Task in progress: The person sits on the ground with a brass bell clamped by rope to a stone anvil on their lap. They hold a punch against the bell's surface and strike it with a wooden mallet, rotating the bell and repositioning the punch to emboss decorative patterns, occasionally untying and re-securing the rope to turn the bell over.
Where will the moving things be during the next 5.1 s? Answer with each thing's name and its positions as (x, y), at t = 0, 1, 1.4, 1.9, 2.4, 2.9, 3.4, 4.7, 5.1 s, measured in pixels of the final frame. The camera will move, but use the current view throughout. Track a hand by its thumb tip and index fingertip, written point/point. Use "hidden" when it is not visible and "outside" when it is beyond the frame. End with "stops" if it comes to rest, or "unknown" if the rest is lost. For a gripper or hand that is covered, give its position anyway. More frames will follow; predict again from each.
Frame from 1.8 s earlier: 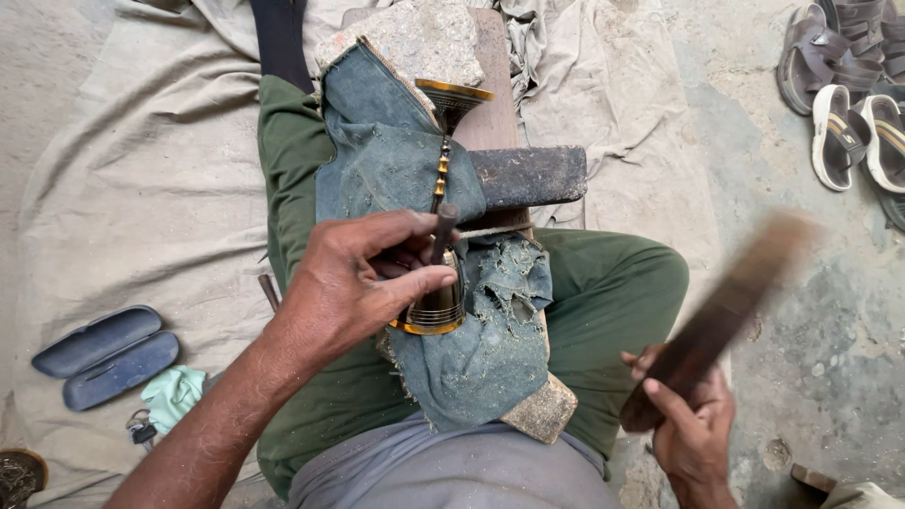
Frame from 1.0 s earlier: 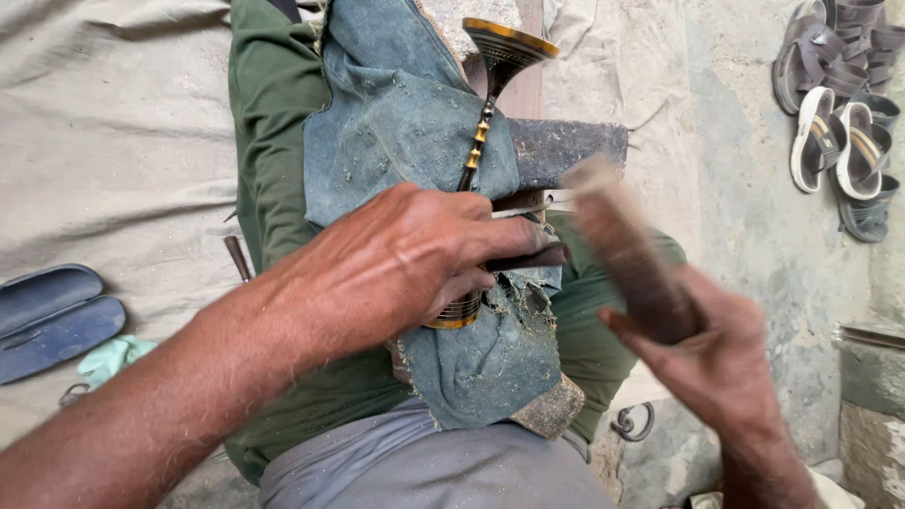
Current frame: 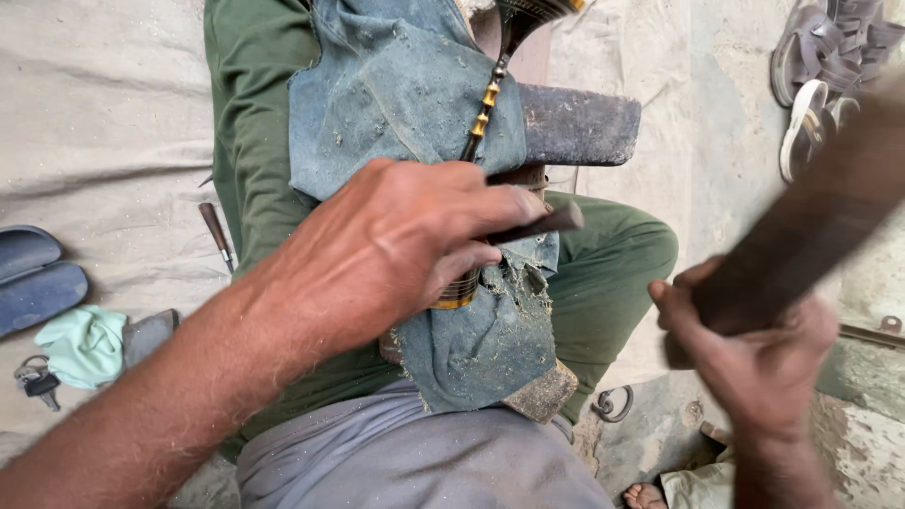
dark wooden mallet stick: (799, 226) (588, 89) (661, 243) (711, 357) (653, 347) (749, 283) (723, 335) (653, 70) (501, 121)
dark metal punch: (534, 226) (463, 190) (570, 251) (567, 319) (554, 329) (551, 231) (557, 254) (366, 213) (396, 194)
left hand: (492, 259)/(535, 205) (471, 242)/(450, 180) (489, 240)/(540, 231) (523, 290)/(531, 302) (521, 300)/(548, 318) (502, 264)/(558, 217) (502, 243)/(578, 246) (410, 253)/(425, 211) (418, 228)/(385, 183)
right hand: (657, 295)/(679, 291) (691, 174)/(681, 126) (660, 284)/(675, 272) (611, 319)/(635, 312) (616, 320)/(637, 313) (626, 333)/(663, 307) (607, 335)/(629, 337) (627, 253)/(681, 164) (601, 148)/(575, 26)

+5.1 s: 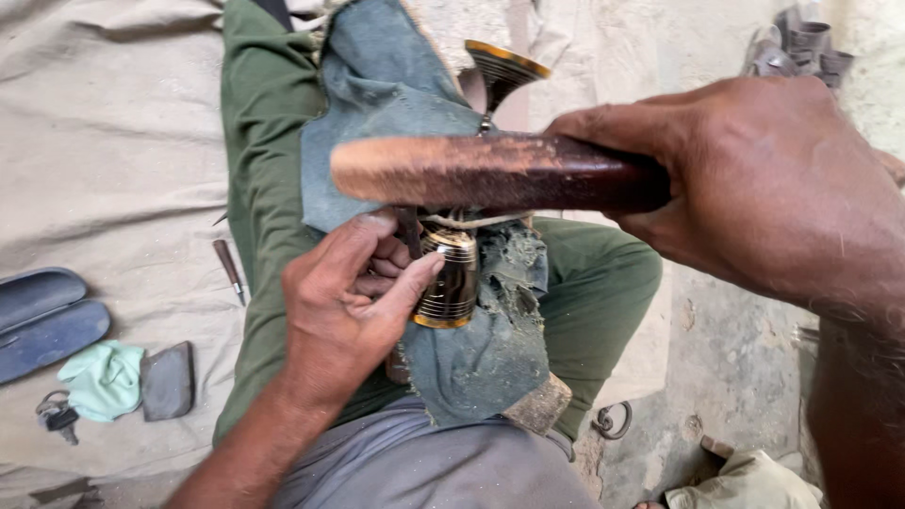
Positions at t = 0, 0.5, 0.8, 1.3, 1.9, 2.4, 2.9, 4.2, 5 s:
dark wooden mallet stick: (502, 173) (466, 129) (599, 75) (749, 195) (708, 283) (716, 319) (705, 134) (591, 125) (541, 102)
dark metal punch: (412, 233) (431, 236) (393, 238) (515, 217) (534, 243) (539, 277) (488, 199) (449, 202) (385, 217)
left hand: (432, 262)/(402, 224) (441, 275)/(418, 232) (431, 263)/(395, 244) (491, 259)/(505, 202) (502, 274)/(546, 231) (488, 268)/(538, 267) (476, 250)/(479, 187) (457, 255)/(436, 197) (434, 236)/(387, 236)
right hand: (586, 192)/(559, 99) (552, 204)/(519, 134) (505, 168)/(497, 69) (655, 269)/(684, 210) (593, 329)/(612, 303) (595, 318)/(619, 302) (633, 213)/(646, 162) (668, 193)/(651, 126) (645, 157)/(636, 94)

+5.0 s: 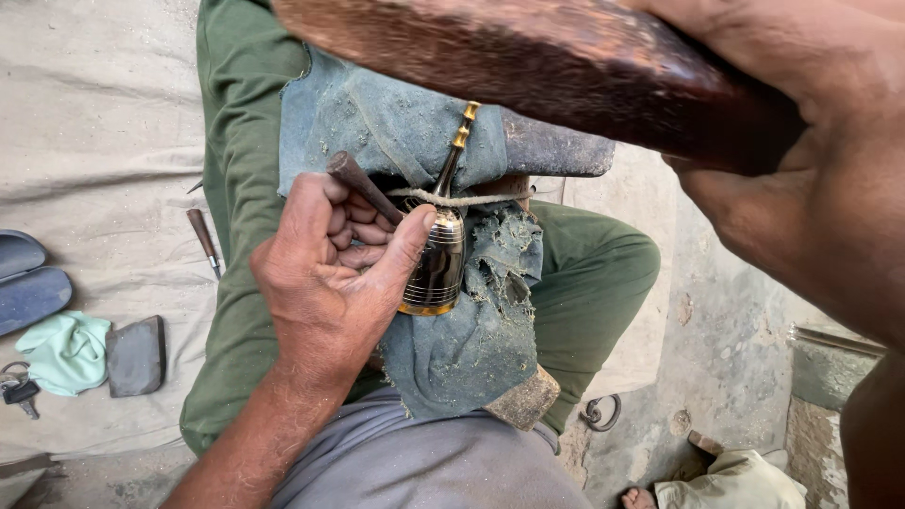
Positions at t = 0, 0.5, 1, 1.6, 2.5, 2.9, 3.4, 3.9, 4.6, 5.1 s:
dark wooden mallet stick: (544, 64) (603, 105) (614, 122) (671, 247) (664, 284) (690, 171) (554, 158) (777, 162) (665, 307) (633, 320)
dark metal punch: (366, 189) (423, 170) (454, 173) (525, 226) (471, 183) (370, 219) (415, 216) (480, 200) (546, 280) (541, 295)
left hand: (419, 213)/(367, 211) (445, 220)/(418, 179) (459, 228)/(441, 171) (484, 264)/(510, 220) (472, 243)/(483, 186) (425, 243)/(386, 231) (448, 242)/(414, 214) (474, 254)/(471, 198) (489, 263)/(517, 268) (484, 274)/(505, 282)
right hand: (658, 133)/(653, 57) (667, 147)/(632, 67) (689, 202)/(676, 125) (601, 305)/(619, 293) (574, 310)/(595, 297) (633, 279)/(663, 214) (688, 227)/(678, 146) (679, 260)/(707, 205) (576, 330)/(596, 317) (573, 329)/(591, 328)

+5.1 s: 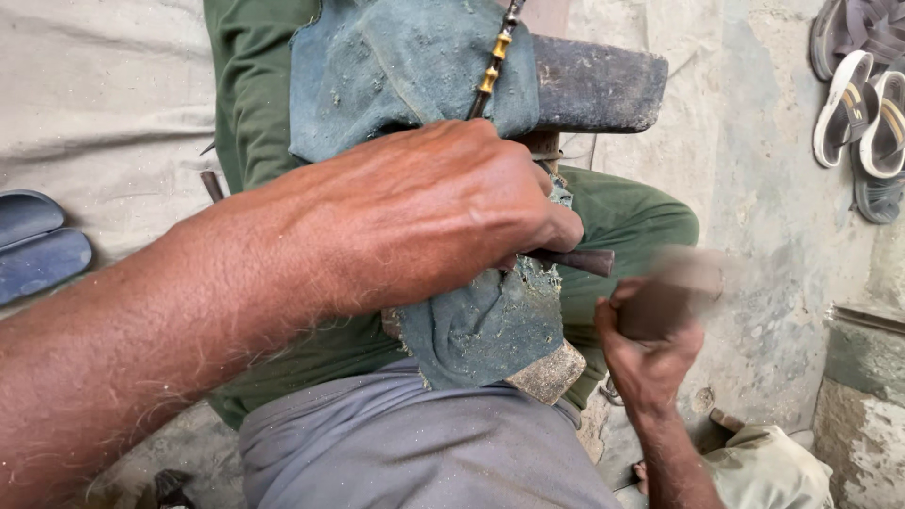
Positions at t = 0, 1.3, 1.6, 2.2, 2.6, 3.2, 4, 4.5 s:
dark wooden mallet stick: (667, 293) (819, 11) outside outside (803, 212) (754, 250) (692, 69) outside
dark metal punch: (574, 260) (376, 115) (377, 112) (416, 75) (557, 154) (546, 168) (476, 110) (410, 110)
left hand: (512, 236)/(534, 245) (428, 157)/(387, 146) (431, 155)/(392, 139) (454, 145)/(424, 90) (507, 211)/(558, 130) (499, 223)/(562, 154) (466, 177)/(468, 105) (439, 165)/(414, 120)
right hand: (600, 301)/(620, 300) (702, 168)/(761, 51) (747, 12)/outside (812, 47)/outside (666, 311)/(693, 290) (685, 316)/(707, 309) (762, 168)/(784, 52) (755, 62)/outside

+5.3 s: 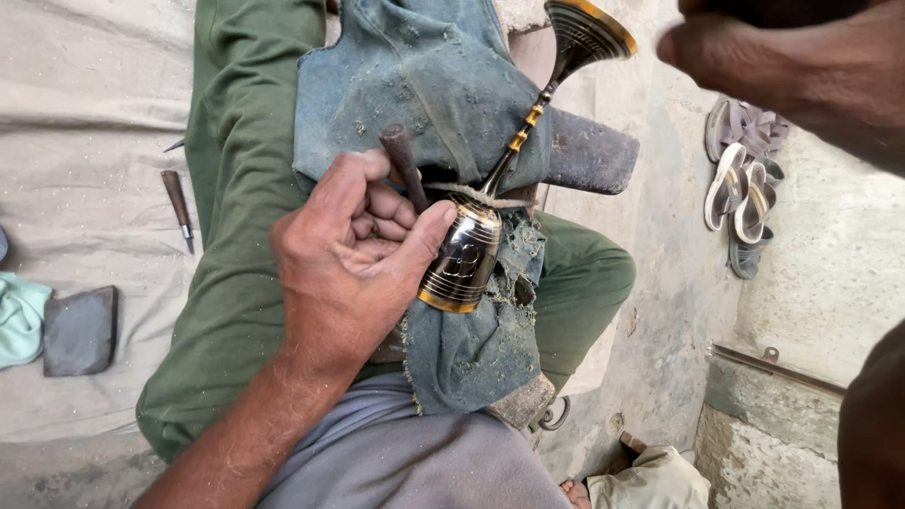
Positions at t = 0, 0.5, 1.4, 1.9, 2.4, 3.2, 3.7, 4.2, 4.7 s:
dark wooden mallet stick: (778, 11) (779, 188) (666, 354) (564, 290) (510, 257) (701, 258) (606, 207) (594, 186) (550, 86)
dark metal punch: (406, 168) (549, 234) (567, 289) (390, 207) (315, 211) (499, 166) (519, 172) (499, 183) (437, 184)
left hand: (443, 215)/(408, 184) (522, 269)/(555, 215) (518, 272)/(562, 280) (369, 246)/(381, 198) (334, 235)/(348, 180) (481, 220)/(497, 157) (491, 222)/(521, 155) (476, 229)/(497, 167) (446, 236)/(433, 169)
right hand: (676, 131)/(684, 71) (656, 281)/(687, 259) (588, 379)/(607, 369) (507, 357)/(521, 304) (500, 356)/(476, 287) (612, 327)/(636, 250) (593, 288)/(624, 229) (616, 257)/(616, 188) (625, 193)/(610, 109)

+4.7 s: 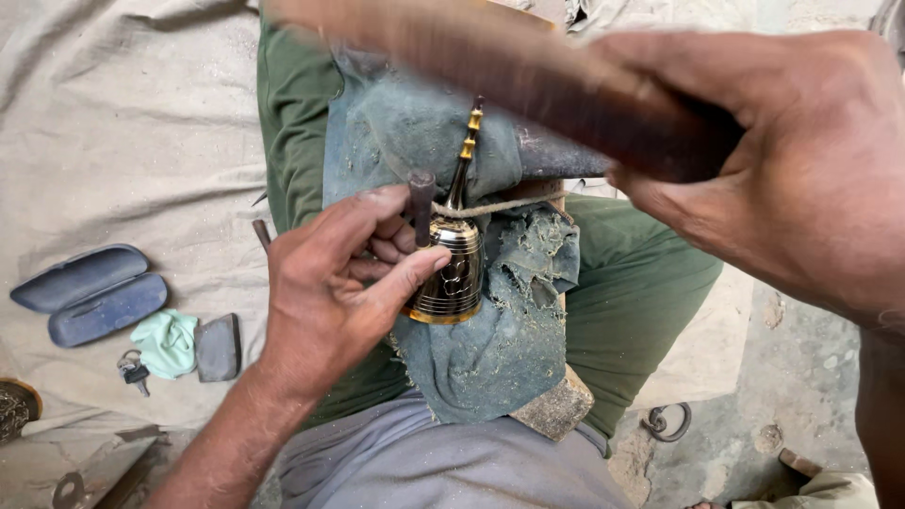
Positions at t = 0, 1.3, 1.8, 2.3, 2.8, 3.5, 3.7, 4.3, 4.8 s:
dark wooden mallet stick: (516, 78) (593, 155) (602, 176) (617, 181) (747, 175) (602, 204) (609, 222) (645, 254) (624, 321)
dark metal punch: (421, 208) (417, 221) (438, 217) (477, 190) (471, 178) (501, 204) (509, 211) (525, 237) (378, 363)
left hand: (440, 258)/(414, 194) (463, 236)/(429, 225) (461, 236)/(439, 214) (481, 234)/(474, 193) (485, 232)/(466, 204) (488, 247)/(488, 209) (488, 257)/(493, 211) (491, 277)/(506, 238) (445, 363)/(447, 343)
right hand: (644, 177)/(593, 84) (700, 242)/(720, 141) (702, 230)/(702, 119) (693, 233)/(681, 165) (692, 213)/(717, 153) (659, 267)/(658, 198) (652, 290)/(648, 222) (597, 341)/(610, 295) (592, 344)/(601, 310)

